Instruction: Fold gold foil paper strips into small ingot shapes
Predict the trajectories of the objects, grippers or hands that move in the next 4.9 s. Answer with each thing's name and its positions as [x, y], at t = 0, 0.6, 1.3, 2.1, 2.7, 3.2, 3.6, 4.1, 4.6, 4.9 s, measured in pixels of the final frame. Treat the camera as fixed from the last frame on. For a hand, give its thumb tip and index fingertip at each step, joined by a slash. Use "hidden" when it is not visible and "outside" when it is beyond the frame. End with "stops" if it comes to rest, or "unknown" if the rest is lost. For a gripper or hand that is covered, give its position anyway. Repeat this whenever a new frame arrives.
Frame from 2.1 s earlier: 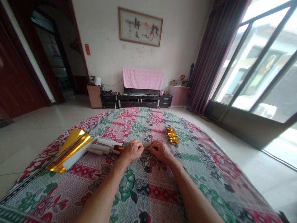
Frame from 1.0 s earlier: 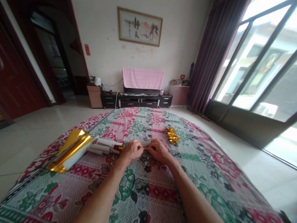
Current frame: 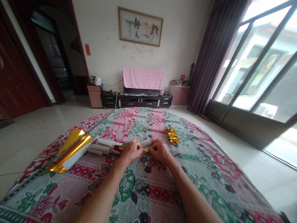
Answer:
small gold foil sheet with white backing: [146, 145] [146, 145] [146, 145] [146, 145] [146, 145] [146, 145] [145, 146] [147, 136] [149, 137] [150, 139]
left hand: [141, 148]/[141, 151] [141, 148]/[141, 151] [140, 148]/[140, 150] [138, 149]/[141, 149] [138, 149]/[141, 149] [136, 150]/[141, 148] [139, 148]/[144, 139] [139, 142]/[138, 139] [143, 144]/[148, 136] [142, 143]/[149, 137]
right hand: [151, 149]/[152, 152] [152, 149]/[152, 152] [153, 149]/[153, 153] [156, 148]/[151, 150] [149, 150]/[151, 151] [152, 149]/[151, 148] [151, 149]/[149, 141] [154, 141]/[154, 142] [147, 140]/[146, 140] [146, 142]/[145, 140]

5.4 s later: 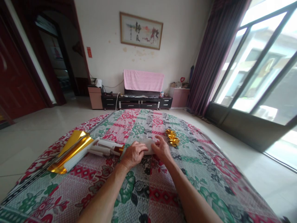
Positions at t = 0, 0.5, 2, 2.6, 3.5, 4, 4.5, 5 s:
left hand: [143, 151]/[149, 150] [140, 150]/[145, 149] [142, 152]/[142, 156] stops
right hand: [153, 144]/[153, 138] [158, 152]/[150, 147] [153, 152]/[151, 155] [152, 153]/[153, 156] [152, 153]/[151, 157] [152, 153]/[153, 157] stops

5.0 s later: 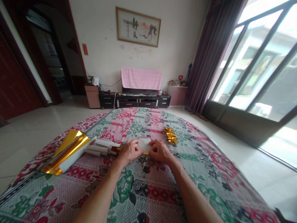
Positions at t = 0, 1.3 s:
right hand: [152, 152]/[152, 155] [161, 151]/[154, 154]

